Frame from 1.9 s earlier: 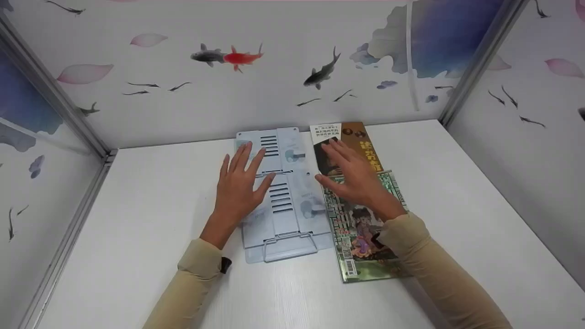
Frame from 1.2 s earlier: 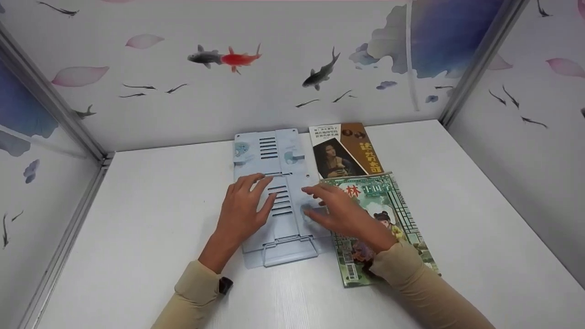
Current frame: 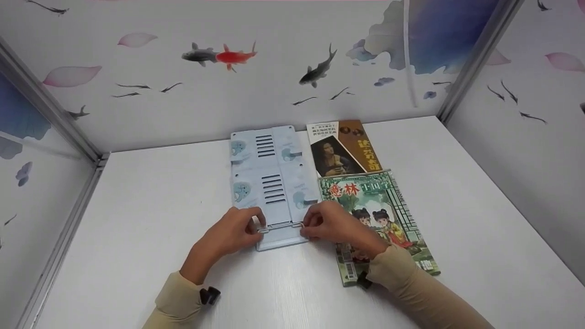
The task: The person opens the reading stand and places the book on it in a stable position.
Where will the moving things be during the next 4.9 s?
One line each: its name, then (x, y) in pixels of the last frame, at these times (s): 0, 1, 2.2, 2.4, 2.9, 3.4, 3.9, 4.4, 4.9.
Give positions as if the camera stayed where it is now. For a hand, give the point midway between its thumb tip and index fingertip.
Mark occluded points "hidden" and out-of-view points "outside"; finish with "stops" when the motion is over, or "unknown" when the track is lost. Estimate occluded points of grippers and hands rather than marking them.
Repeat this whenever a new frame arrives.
left hand: (268, 232) (268, 238) (267, 238) (268, 238) (261, 204) (250, 198) (249, 196) (248, 193) (245, 190)
right hand: (307, 231) (309, 233) (309, 235) (309, 235) (305, 214) (317, 190) (316, 192) (318, 189) (320, 186)

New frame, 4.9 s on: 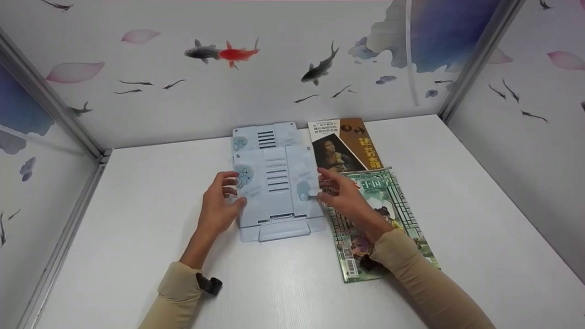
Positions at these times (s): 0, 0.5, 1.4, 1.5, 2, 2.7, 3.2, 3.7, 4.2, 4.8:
light blue folding reading stand: (278, 187) (278, 185) (278, 187) (279, 187) (277, 192) (274, 201) (269, 205) stops
left hand: (247, 187) (244, 182) (246, 182) (245, 183) (243, 177) (243, 174) (242, 171) (247, 166) (258, 156) (267, 152)
right hand: (321, 183) (321, 184) (321, 183) (322, 182) (324, 188) (316, 210) (303, 231) (300, 239) (294, 239) (282, 239)

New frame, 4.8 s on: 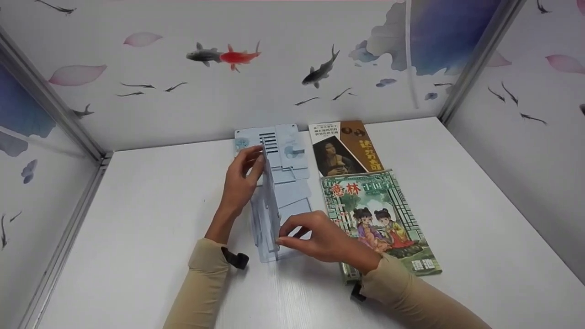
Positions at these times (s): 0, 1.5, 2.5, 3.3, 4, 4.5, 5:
light blue folding reading stand: (271, 205) (271, 208) (273, 208) (280, 207) (291, 207) stops
left hand: (268, 155) (281, 163) (284, 165) (295, 168) (313, 174) (306, 167) (286, 169)
right hand: (284, 242) (303, 224) (308, 225) (310, 224) (304, 222) (303, 222) (298, 233)

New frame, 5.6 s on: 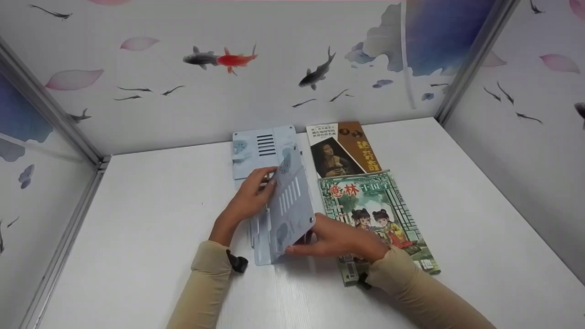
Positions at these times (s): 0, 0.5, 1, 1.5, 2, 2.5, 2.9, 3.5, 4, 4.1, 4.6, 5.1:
light blue folding reading stand: (288, 204) (288, 203) (286, 195) (288, 192) (284, 191) (283, 190) (279, 190) (273, 191) stops
left hand: (281, 175) (276, 177) (265, 176) (256, 179) (250, 190) (252, 199) (246, 199) (232, 170) (275, 174) (288, 183) (324, 211) (347, 226)
right hand: (286, 234) (292, 227) (307, 219) (323, 214) (327, 207) (330, 197) (325, 191) (319, 192) (320, 193) (321, 193) (350, 186) (386, 195)

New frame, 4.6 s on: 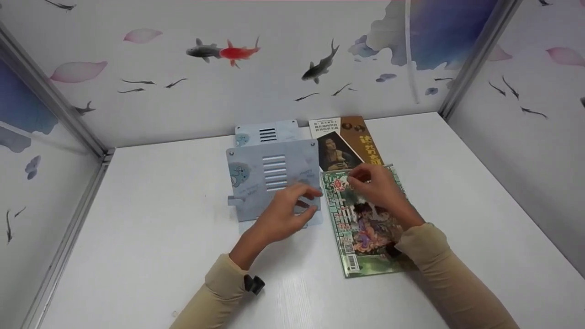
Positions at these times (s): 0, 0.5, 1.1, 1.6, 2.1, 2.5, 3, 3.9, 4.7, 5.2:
green illustrated magazine: (378, 218) (378, 218) (378, 218) (383, 216) (381, 218) (379, 216) (375, 200) (339, 154) (307, 132) (306, 131)
left hand: (325, 203) (348, 219) (354, 214) (347, 202) (346, 212) (345, 208) (341, 194) (299, 162) (260, 145) (259, 146)
right hand: (352, 180) (388, 190) (398, 197) (398, 199) (400, 203) (405, 195) (409, 181) (389, 154) (359, 147) (358, 147)

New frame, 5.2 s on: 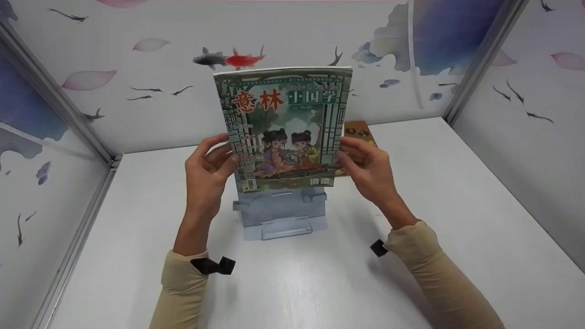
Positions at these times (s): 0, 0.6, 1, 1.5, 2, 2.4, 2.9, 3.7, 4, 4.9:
green illustrated magazine: (284, 133) (285, 134) (284, 134) (282, 135) (282, 140) (281, 139) (282, 142) stops

